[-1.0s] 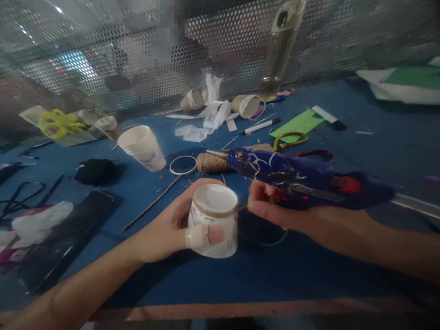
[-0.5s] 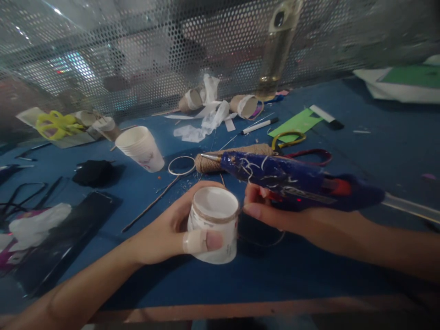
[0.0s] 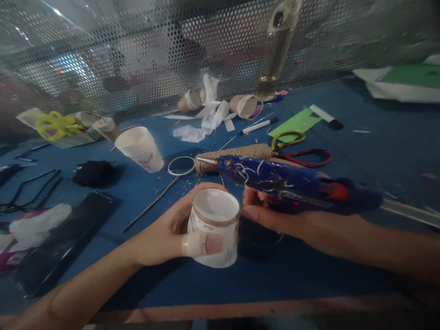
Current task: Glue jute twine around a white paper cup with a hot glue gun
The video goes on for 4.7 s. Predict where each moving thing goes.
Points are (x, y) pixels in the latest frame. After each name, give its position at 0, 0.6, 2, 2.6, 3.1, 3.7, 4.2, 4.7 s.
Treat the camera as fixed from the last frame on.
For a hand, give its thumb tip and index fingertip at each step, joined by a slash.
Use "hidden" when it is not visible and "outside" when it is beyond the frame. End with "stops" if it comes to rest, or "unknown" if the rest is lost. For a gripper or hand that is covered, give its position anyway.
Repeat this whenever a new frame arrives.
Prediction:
white printed paper cup: (214, 228) (214, 227) (214, 221) (217, 209) (220, 202) (215, 200) (221, 200) (211, 204)
blue hot glue gun: (294, 185) (290, 184) (279, 176) (290, 167) (289, 169) (290, 167) (297, 170) (286, 174)
strand of jute twine: (245, 212) (244, 210) (248, 199) (251, 191) (254, 188) (249, 187) (263, 200) (235, 216)
left hand: (223, 245)/(227, 202) (220, 241)/(228, 201) (220, 212)/(225, 180) (218, 197)/(227, 180) (223, 189)/(223, 175) (231, 207)/(214, 173) (231, 191)/(225, 175) (218, 201)/(208, 176)
right hand: (236, 210)/(249, 209) (237, 207)/(248, 201) (245, 197)/(251, 187) (249, 189)/(248, 182) (254, 188)/(255, 180) (253, 183)/(253, 179) (258, 191)/(260, 188) (269, 204)/(278, 188)

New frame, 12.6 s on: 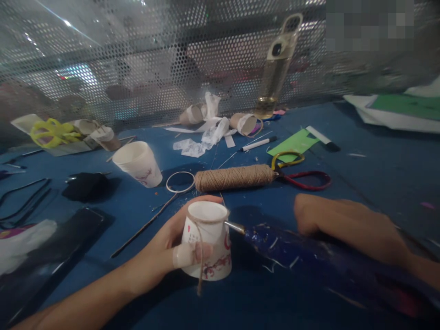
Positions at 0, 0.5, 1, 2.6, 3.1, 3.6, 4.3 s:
white printed paper cup: (208, 240) (208, 244) (208, 242) (205, 225) (208, 221) (210, 222) (211, 227)
blue hot glue gun: (333, 269) (333, 273) (332, 269) (341, 251) (331, 273) (323, 238) (332, 231)
strand of jute twine: (201, 244) (197, 246) (201, 246) (230, 254) (237, 275) (256, 238) (259, 237)
left hand: (208, 247)/(220, 202) (211, 251)/(223, 203) (211, 249)/(220, 204) (229, 240)/(209, 195) (222, 239)/(206, 190) (227, 235)/(211, 190) (231, 240)/(212, 194)
right hand: (295, 220)/(317, 249) (300, 226)/(318, 254) (296, 224)/(316, 253) (274, 258)/(278, 249) outside/(250, 283) (254, 244)/(262, 234) (259, 237)/(269, 230)

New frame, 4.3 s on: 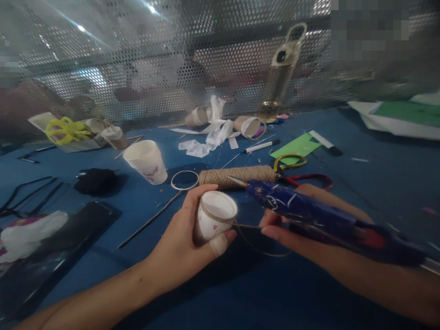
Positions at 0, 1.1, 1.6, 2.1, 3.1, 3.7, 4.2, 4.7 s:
white printed paper cup: (216, 218) (226, 235) (233, 238) (237, 240) (236, 242) (236, 243) (230, 233) (226, 222)
blue hot glue gun: (327, 222) (316, 212) (314, 212) (312, 212) (311, 215) (306, 210) (320, 209) (330, 217)
strand of jute twine: (260, 228) (263, 225) (264, 225) (265, 225) (264, 226) (264, 222) (266, 222) (260, 226)
left hand: (234, 231)/(217, 189) (248, 241)/(228, 202) (256, 244)/(237, 205) (261, 250)/(240, 208) (256, 256)/(241, 212) (257, 250)/(240, 203) (235, 231)/(231, 199) (236, 218)/(235, 199)
right hand: (261, 227)/(270, 222) (260, 221)/(268, 220) (264, 222)/(276, 220) (263, 219)/(270, 219) (263, 218)/(284, 224) (260, 217)/(269, 215) (265, 220)/(275, 221) (269, 226)/(272, 226)

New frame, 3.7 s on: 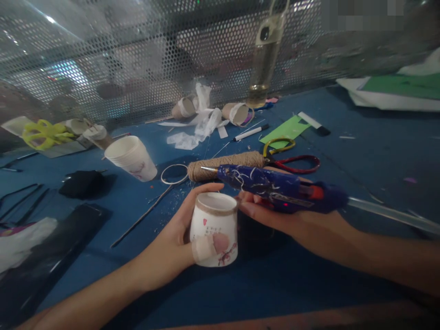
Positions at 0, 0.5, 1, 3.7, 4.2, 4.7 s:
white printed paper cup: (214, 229) (210, 221) (206, 210) (195, 211) (195, 210) (191, 211)
blue hot glue gun: (280, 190) (291, 187) (301, 194) hidden hidden (294, 230)
strand of jute twine: (241, 206) (242, 205) (239, 210) (221, 219) (222, 219) (217, 218)
left hand: (231, 234)/(220, 190) (212, 217)/(212, 187) (213, 205)/(216, 187) (208, 222)/(203, 191) (208, 224)/(203, 193) (205, 221)/(200, 190)
right hand: (237, 201)/(247, 199) (240, 203)/(252, 203) (243, 209)/(249, 209) unknown

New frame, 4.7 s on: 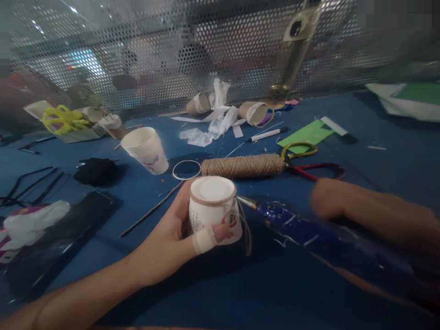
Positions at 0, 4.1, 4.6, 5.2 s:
white printed paper cup: (214, 211) (217, 220) (217, 221) (215, 214)
blue hot glue gun: (340, 246) hidden hidden (349, 235)
strand of jute twine: (245, 222) (212, 232) (211, 234) (214, 228)
left hand: (234, 224)/(223, 188) (230, 231)/(224, 194) (234, 237)/(225, 196) (230, 229)/(220, 192)

